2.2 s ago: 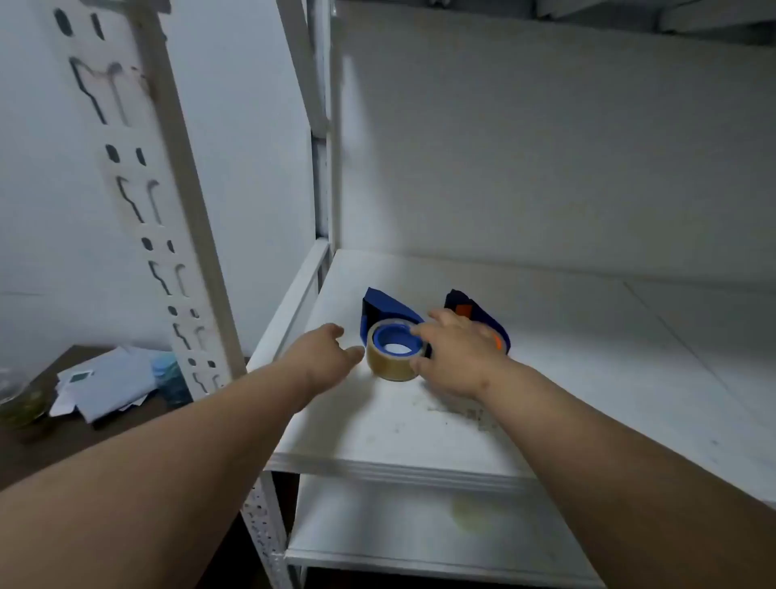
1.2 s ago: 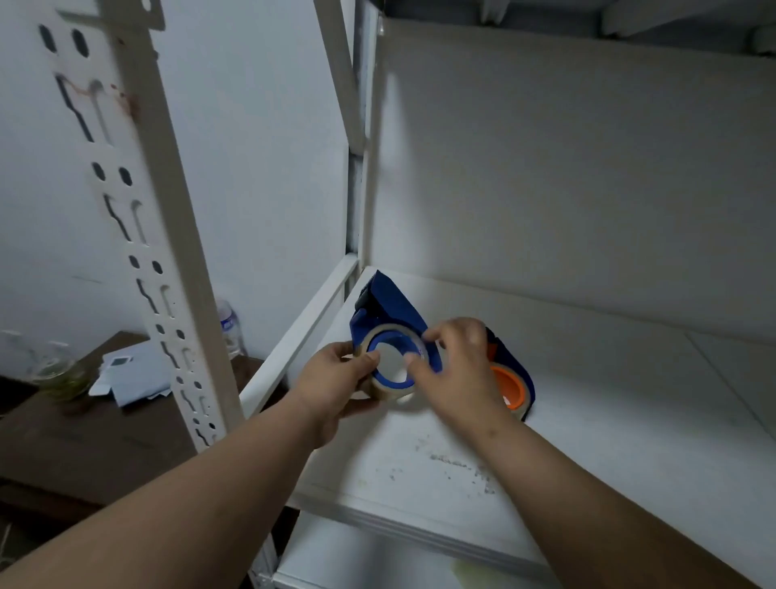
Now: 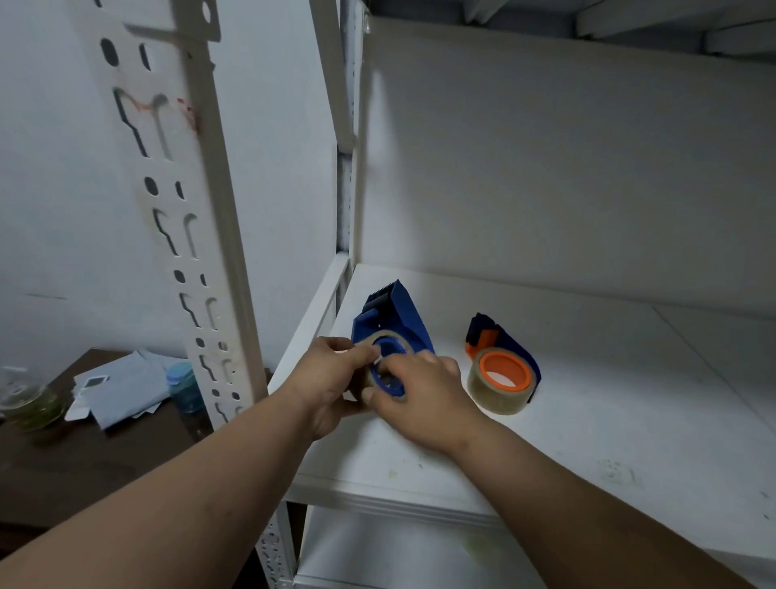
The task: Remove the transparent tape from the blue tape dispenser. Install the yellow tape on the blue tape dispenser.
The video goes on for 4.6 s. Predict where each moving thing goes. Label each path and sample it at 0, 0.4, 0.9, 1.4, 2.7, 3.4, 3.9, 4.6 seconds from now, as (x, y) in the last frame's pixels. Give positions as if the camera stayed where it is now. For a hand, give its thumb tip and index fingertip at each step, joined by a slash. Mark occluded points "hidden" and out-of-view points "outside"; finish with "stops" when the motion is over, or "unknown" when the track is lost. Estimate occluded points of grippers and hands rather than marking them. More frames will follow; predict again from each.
blue tape dispenser: (393, 321) (369, 370) (378, 351) (394, 349) (437, 312) outside outside outside
brownish transparent tape roll: (384, 362) (391, 358) (432, 324) (453, 314) (430, 326) stops
left hand: (380, 351)/(368, 355) (363, 357)/(356, 345) (366, 343)/(348, 320) (365, 345)/(373, 346) (410, 323)/(411, 321) outside outside outside
right hand: (365, 386)/(377, 385) (392, 362)/(389, 357) (435, 334)/(437, 299) (457, 328)/(459, 328) (472, 314)/(461, 335) outside outside outside

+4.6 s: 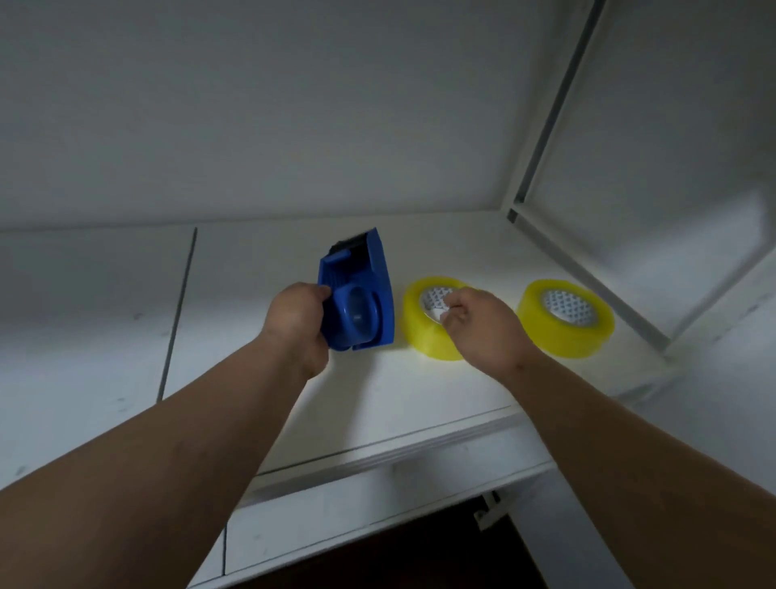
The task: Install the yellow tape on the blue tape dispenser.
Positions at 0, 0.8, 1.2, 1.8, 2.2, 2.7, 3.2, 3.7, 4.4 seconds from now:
blue tape dispenser: (358, 295) (374, 265) (376, 264) (272, 248) (195, 214) outside outside outside outside
yellow tape roll: (436, 317) (455, 300) (447, 242) (318, 268) (247, 276) outside outside outside outside
left hand: (325, 292)/(335, 287) (342, 265)/(351, 258) (349, 268)/(350, 263) (257, 222)/(294, 237) (194, 225)/(229, 241) outside outside outside outside
right hand: (446, 312)/(443, 298) (439, 284)/(443, 281) (455, 266)/(453, 241) (349, 317)/(334, 298) (321, 323)/(271, 310) outside outside outside outside

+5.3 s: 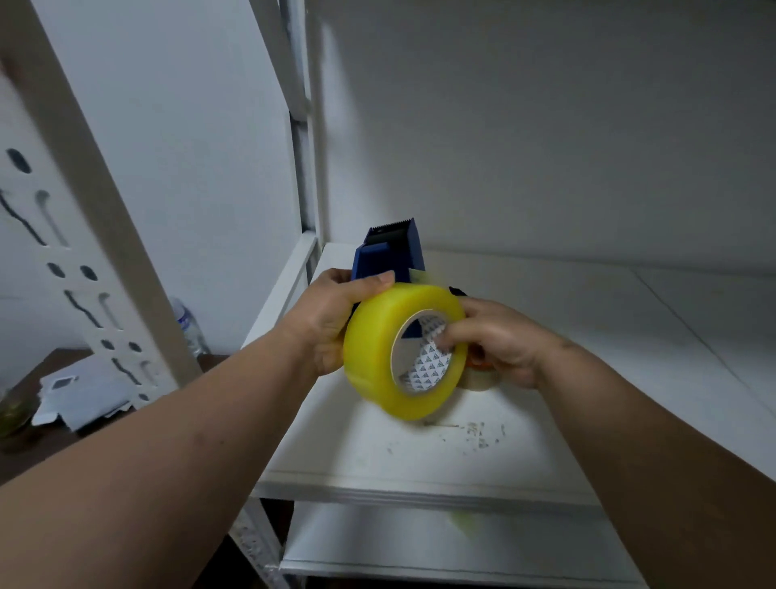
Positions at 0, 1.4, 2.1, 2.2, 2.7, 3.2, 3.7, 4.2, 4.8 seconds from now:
blue tape dispenser: (390, 255) (351, 276) (399, 260) (397, 261) (445, 285) (376, 238) (362, 255) (379, 243) (375, 251)
yellow tape roll: (405, 351) (387, 315) (402, 352) (397, 354) (407, 377) (412, 305) (393, 305) (380, 312) (376, 333)
left hand: (398, 282)/(375, 278) (363, 257)/(365, 282) (369, 312)/(391, 299) (363, 316)/(378, 301) (380, 321)/(405, 316) (408, 269)/(382, 254) (346, 242)/(365, 258) (395, 306)/(370, 278) (395, 295)/(366, 284)
right hand: (436, 346)/(428, 331) (371, 338)/(392, 298) (429, 297)/(388, 307) (428, 297)/(385, 306) (480, 288)/(450, 302) (417, 302)/(421, 293) (388, 324)/(390, 298) (378, 321)/(392, 298) (385, 262)/(394, 246)

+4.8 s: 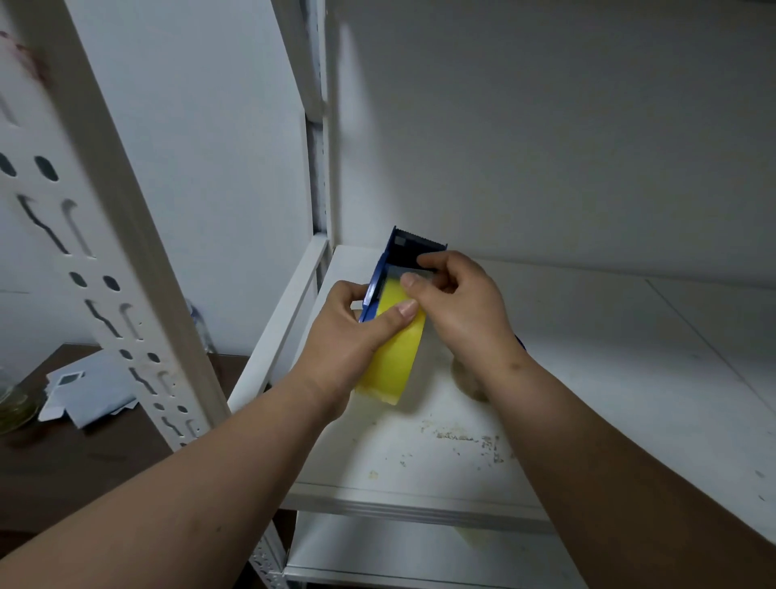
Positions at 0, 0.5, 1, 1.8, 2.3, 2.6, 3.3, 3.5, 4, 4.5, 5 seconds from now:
blue tape dispenser: (395, 260) (385, 275) (384, 289) (389, 299) (385, 298) (386, 299) (369, 306) (368, 306) (372, 309) (388, 311) (397, 308)
yellow tape roll: (394, 344) (385, 353) (381, 368) (382, 378) (379, 372) (381, 374) (368, 380) (368, 382) (369, 384) (377, 381) (383, 375)
left hand: (417, 307)/(383, 293) (404, 341)/(377, 308) (407, 324)/(373, 322) (396, 342)/(377, 333) (392, 341)/(373, 326) (389, 345)/(377, 326) (373, 343)/(361, 334) (369, 343)/(365, 320) (370, 334)/(376, 331) (368, 306)/(374, 343) (392, 341)/(392, 334)
right hand: (406, 272)/(414, 255) (416, 280)/(414, 283) (410, 296)/(408, 309) (426, 305)/(432, 320) (420, 304)/(426, 319) (422, 295)/(433, 313) (410, 296)/(417, 310) (404, 293)/(413, 310) (408, 293)/(413, 305) (425, 284)/(428, 290) (431, 275)/(439, 286)

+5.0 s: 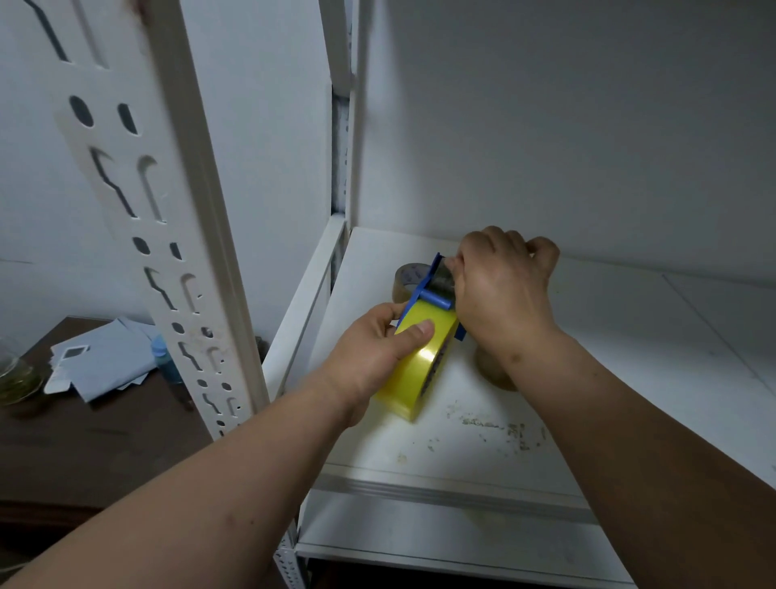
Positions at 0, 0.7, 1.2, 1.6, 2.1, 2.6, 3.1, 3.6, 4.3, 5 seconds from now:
blue tape dispenser: (433, 291) (458, 298) (458, 294) (457, 294) (450, 297) (452, 302) (446, 300) (431, 306) (427, 299) (407, 319)
left hand: (428, 325)/(425, 318) (442, 327)/(438, 313) (443, 304)/(427, 314) (439, 297)/(417, 316) (431, 310)/(416, 321) (435, 310)/(423, 321) (423, 313)/(416, 326) (404, 309)/(404, 332) (395, 303)/(418, 313) (359, 296)/(413, 328)
right hand: (469, 259)/(477, 271) (486, 223)/(491, 239) (498, 199)/(507, 218) (496, 171)/(508, 193) (499, 231)/(486, 241) (519, 188)/(517, 207) (498, 243)/(495, 261) (442, 312)/(432, 309) (464, 262)/(422, 266) (434, 278)/(391, 271)

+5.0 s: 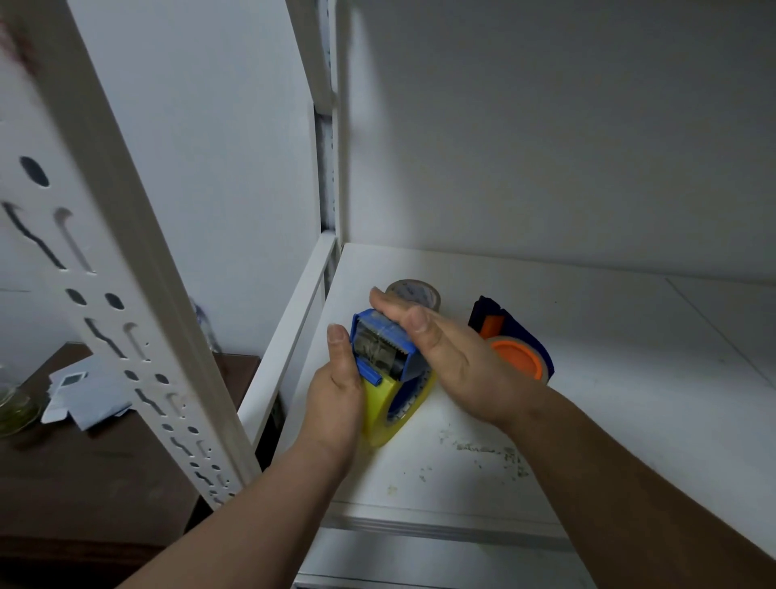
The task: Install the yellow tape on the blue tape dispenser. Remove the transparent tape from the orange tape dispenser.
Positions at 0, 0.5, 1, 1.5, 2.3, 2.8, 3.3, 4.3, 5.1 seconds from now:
blue tape dispenser: (388, 347) (390, 350) (398, 339) (406, 319) (402, 346) (394, 316) (405, 302) (403, 315) (403, 315)
yellow tape roll: (395, 401) (396, 400) (401, 396) (408, 393) (402, 409) (388, 365) (394, 351) stops
orange and navy tape dispenser: (509, 340) (509, 340) (509, 340) (509, 340) (509, 340) (509, 340) (524, 332) (612, 350) (574, 374)
brownish transparent tape roll: (517, 362) (517, 362) (517, 362) (517, 362) (517, 362) (517, 362) (540, 354) (695, 455) (665, 559)
left hand: (337, 324)/(398, 353) (342, 323)/(397, 354) (339, 317)/(399, 353) (342, 301)/(403, 340) (383, 394)/(364, 360) (361, 347)/(341, 317) (424, 337)/(414, 304) (525, 357)/(546, 368) (519, 336)/(510, 355)
right hand: (408, 308)/(371, 296) (412, 310)/(372, 298) (451, 302)/(410, 302) (412, 377)/(422, 308) (414, 386)/(433, 346) (419, 354)/(423, 319) (490, 373)/(481, 340) (560, 376)/(551, 355) (545, 372)/(547, 382)

